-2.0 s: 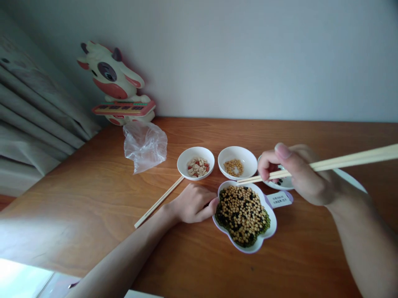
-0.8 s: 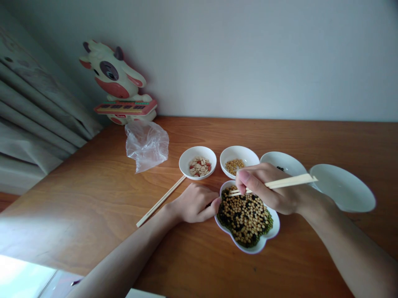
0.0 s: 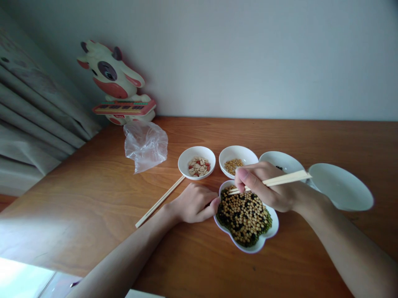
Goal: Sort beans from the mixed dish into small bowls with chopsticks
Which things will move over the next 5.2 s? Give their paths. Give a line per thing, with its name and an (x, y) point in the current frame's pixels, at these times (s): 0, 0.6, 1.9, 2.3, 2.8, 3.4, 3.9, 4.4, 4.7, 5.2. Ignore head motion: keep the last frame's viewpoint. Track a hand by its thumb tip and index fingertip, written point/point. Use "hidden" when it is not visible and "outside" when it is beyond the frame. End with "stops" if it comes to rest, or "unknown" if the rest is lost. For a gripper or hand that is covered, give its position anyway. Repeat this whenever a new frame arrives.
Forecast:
pair of wooden chopsticks: (266, 184) (264, 184) (265, 183) (274, 180) (280, 178) (269, 187) (276, 179) (312, 169) (303, 173) (277, 187)
right hand: (238, 175)/(245, 194) (237, 176)/(245, 194) (236, 174)/(245, 194) (244, 171)/(251, 192) (243, 173)/(251, 195) (241, 180)/(249, 208) (244, 174)/(254, 201) (272, 162)/(276, 191) (267, 170)/(276, 196) (242, 185)/(255, 208)

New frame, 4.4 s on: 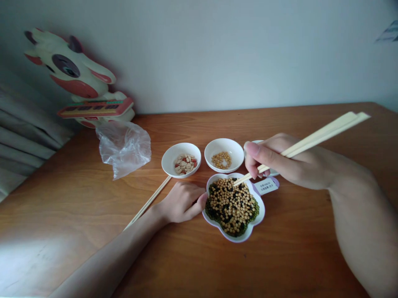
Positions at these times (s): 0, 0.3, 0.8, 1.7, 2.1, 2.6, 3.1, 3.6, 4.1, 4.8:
pair of wooden chopsticks: (287, 154) (280, 159) (256, 176) (256, 177) (251, 182) (263, 175) (249, 182) (248, 181) (248, 182) (248, 185)
right hand: (249, 151)/(258, 180) (245, 160)/(259, 184) (221, 178)/(239, 199) (220, 177)/(240, 198) (216, 182)/(236, 201) (223, 174)/(240, 197) (214, 181)/(234, 200) (214, 181)/(234, 199) (214, 180)/(233, 199) (213, 185)/(232, 201)

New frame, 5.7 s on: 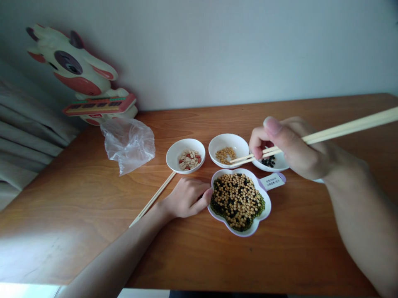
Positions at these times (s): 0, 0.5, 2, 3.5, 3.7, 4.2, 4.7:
pair of wooden chopsticks: (297, 142) (268, 165) (298, 141) (264, 165) stops
right hand: (260, 126)/(259, 161) (230, 164)/(247, 182) (257, 129)/(259, 159) (229, 162)/(244, 180) (227, 164)/(243, 180) (229, 160)/(243, 180) (228, 160)/(241, 180)

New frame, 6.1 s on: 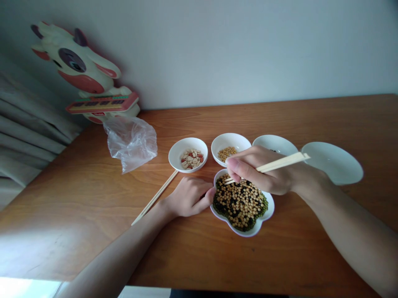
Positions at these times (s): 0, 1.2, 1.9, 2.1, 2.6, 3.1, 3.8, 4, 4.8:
pair of wooden chopsticks: (262, 169) (261, 169) (261, 168) (261, 167) (295, 148) (328, 145) (315, 197) (309, 196) (302, 193)
right hand: (227, 166)/(243, 182) (227, 164)/(241, 181) (228, 164)/(242, 181) (228, 164)/(240, 181) (267, 130)/(260, 162) (320, 115)/(285, 152) (313, 174)/(281, 200) (304, 175)/(275, 199) (298, 170)/(274, 196)

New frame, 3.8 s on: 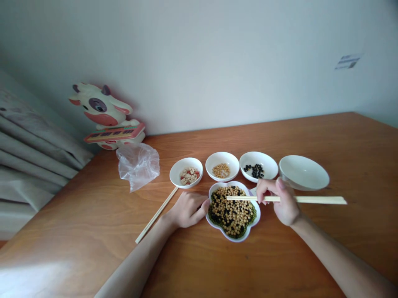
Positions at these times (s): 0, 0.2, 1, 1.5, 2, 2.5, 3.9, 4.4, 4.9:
pair of wooden chopsticks: (283, 199) (279, 198) (273, 196) (267, 205) (265, 206) (266, 206) (260, 213) (259, 214) (264, 213)
right hand: (278, 180)/(261, 205) (272, 182)/(257, 204) (267, 178)/(254, 201) (260, 190)/(249, 214) (257, 191)/(248, 216) (263, 187)/(249, 213) (249, 200)/(239, 219) (243, 201)/(237, 218) (254, 198)/(242, 218)

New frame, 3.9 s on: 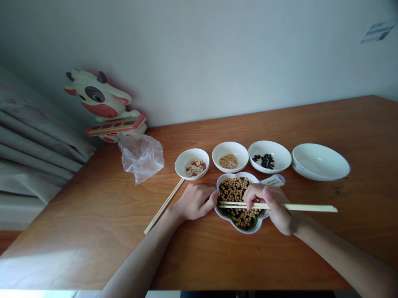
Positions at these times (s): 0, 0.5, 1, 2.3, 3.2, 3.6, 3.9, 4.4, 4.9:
pair of wooden chopsticks: (276, 206) (275, 207) (282, 206) (273, 218) (275, 224) (275, 222) (276, 222) (280, 224) (279, 213)
right hand: (264, 192)/(251, 212) (257, 194)/(250, 211) (270, 191)/(256, 211) (263, 211)/(250, 216) (265, 216)/(251, 221) (259, 211)/(251, 220) (262, 210)/(252, 219) (270, 214)/(254, 222) (270, 198)/(255, 217)

